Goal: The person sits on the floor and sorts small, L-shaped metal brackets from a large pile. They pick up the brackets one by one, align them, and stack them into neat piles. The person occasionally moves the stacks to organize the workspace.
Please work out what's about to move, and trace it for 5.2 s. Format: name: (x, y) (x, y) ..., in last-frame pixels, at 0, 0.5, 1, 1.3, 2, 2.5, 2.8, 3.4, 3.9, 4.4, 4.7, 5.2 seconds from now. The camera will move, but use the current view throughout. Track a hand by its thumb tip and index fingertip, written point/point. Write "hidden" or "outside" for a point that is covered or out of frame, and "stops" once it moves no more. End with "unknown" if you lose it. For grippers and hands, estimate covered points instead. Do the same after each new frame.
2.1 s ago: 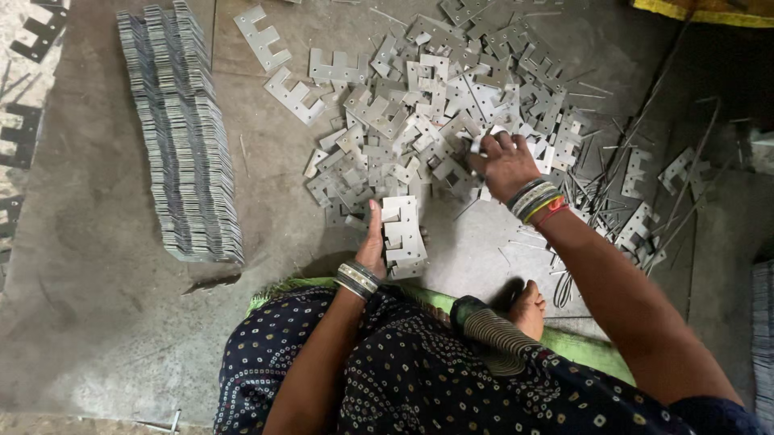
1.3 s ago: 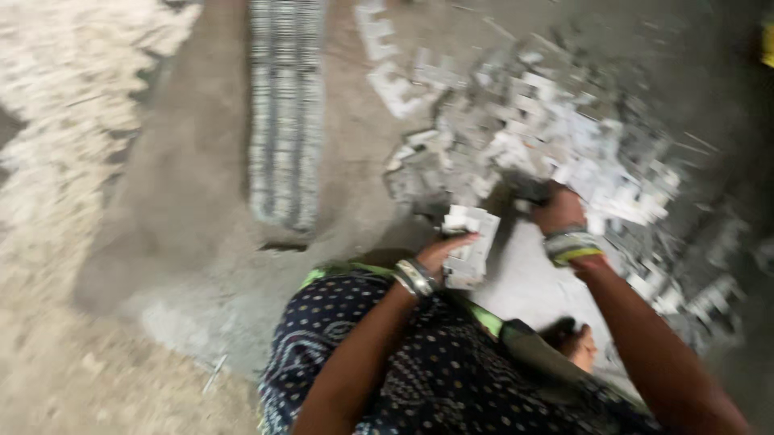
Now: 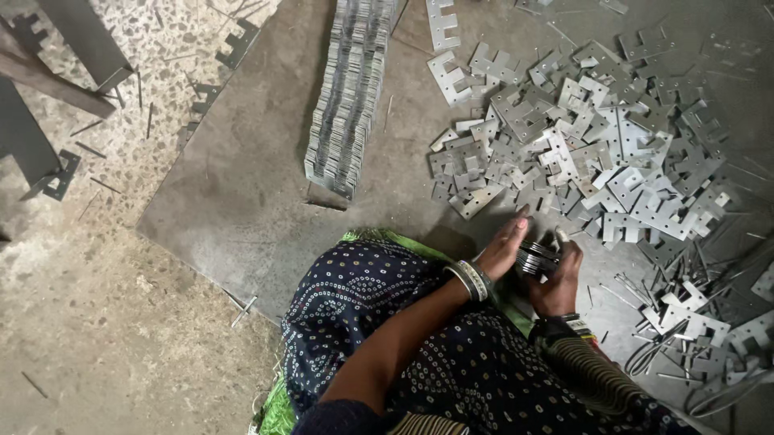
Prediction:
small stack of E-shaped metal plates: (537, 259) (531, 252) (535, 256) (536, 255) (536, 253) (550, 259) (537, 247) (337, 173) (335, 182) (341, 175) (348, 179) (354, 174)
left hand: (521, 217)/(525, 203) (517, 251)/(515, 225) (514, 265)/(521, 224) (512, 257)/(519, 235) (511, 257)/(516, 231) (535, 260)/(544, 245) (524, 258)/(527, 240) (335, 192)/(332, 159) (330, 197)/(335, 168) (327, 186)/(332, 159) (341, 195)/(343, 159) (359, 197)/(334, 142)
right hand: (527, 270)/(562, 235) (539, 273)/(573, 243) (536, 281)/(574, 251) (544, 277)/(573, 253) (553, 279)/(572, 249) (555, 282)/(576, 253) (559, 283)/(581, 254) (565, 273)/(589, 253) (566, 279)/(586, 260) (576, 278)/(591, 257) (597, 245)/(601, 207) (385, 222)/(390, 168)

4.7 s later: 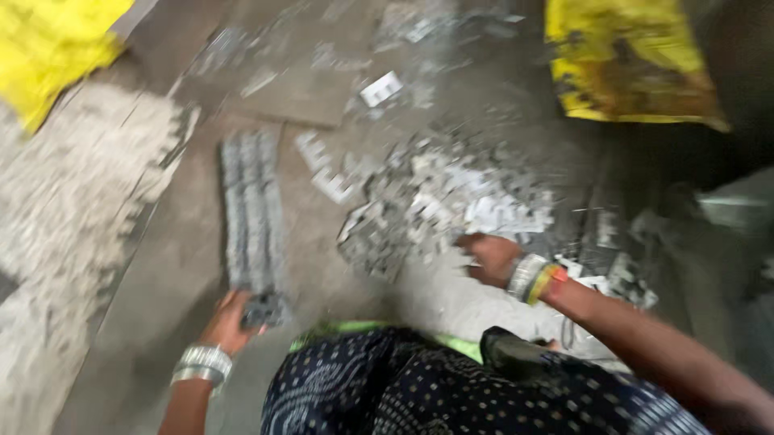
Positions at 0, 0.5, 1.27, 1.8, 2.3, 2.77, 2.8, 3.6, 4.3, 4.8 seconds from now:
left hand: (261, 327)/(251, 295) (279, 322)/(238, 284) (268, 295)/(248, 272) (241, 299)/(230, 298) (238, 294)/(251, 309) (242, 300)/(228, 292) (242, 299)/(227, 290) (238, 297)/(229, 291) (220, 283)/(226, 277) (254, 227)/(225, 224)
right hand: (468, 270)/(456, 243) (306, 330)/(291, 284) (312, 313)/(300, 291) (307, 318)/(307, 293) (307, 320)/(296, 289) (296, 324)/(287, 298) (296, 326)/(287, 298) (302, 319)/(283, 298) (279, 321)/(275, 296) (340, 263)/(338, 237)

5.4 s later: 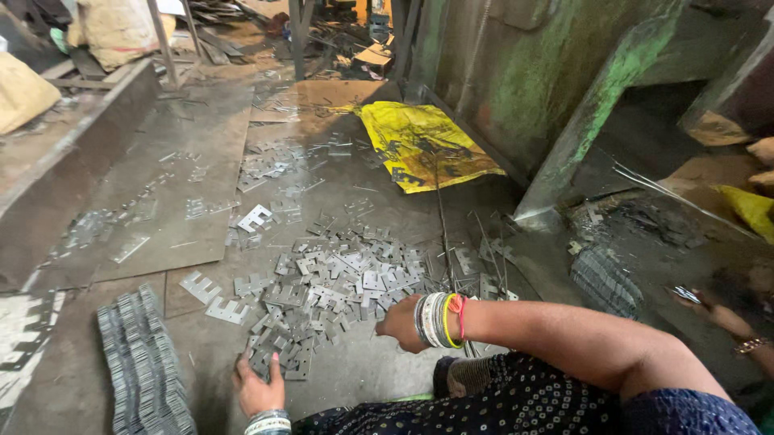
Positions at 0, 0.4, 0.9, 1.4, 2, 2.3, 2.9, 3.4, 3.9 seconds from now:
left hand: (276, 355)/(244, 353) (279, 359)/(250, 357) (306, 366)/(288, 360) (311, 384)/(302, 380) (317, 384)/(306, 382) (317, 385)/(310, 383) (313, 381)/(309, 377) (319, 381)/(318, 375) (302, 390)/(302, 382)
right hand: (407, 343)/(381, 331) (391, 370)/(363, 353) (514, 316)/(512, 306) (547, 66)/(528, 75) (484, 121)/(476, 128) (443, 167)/(444, 166) (382, 226)/(386, 222) (373, 207)/(381, 209) (367, 192)/(372, 192)

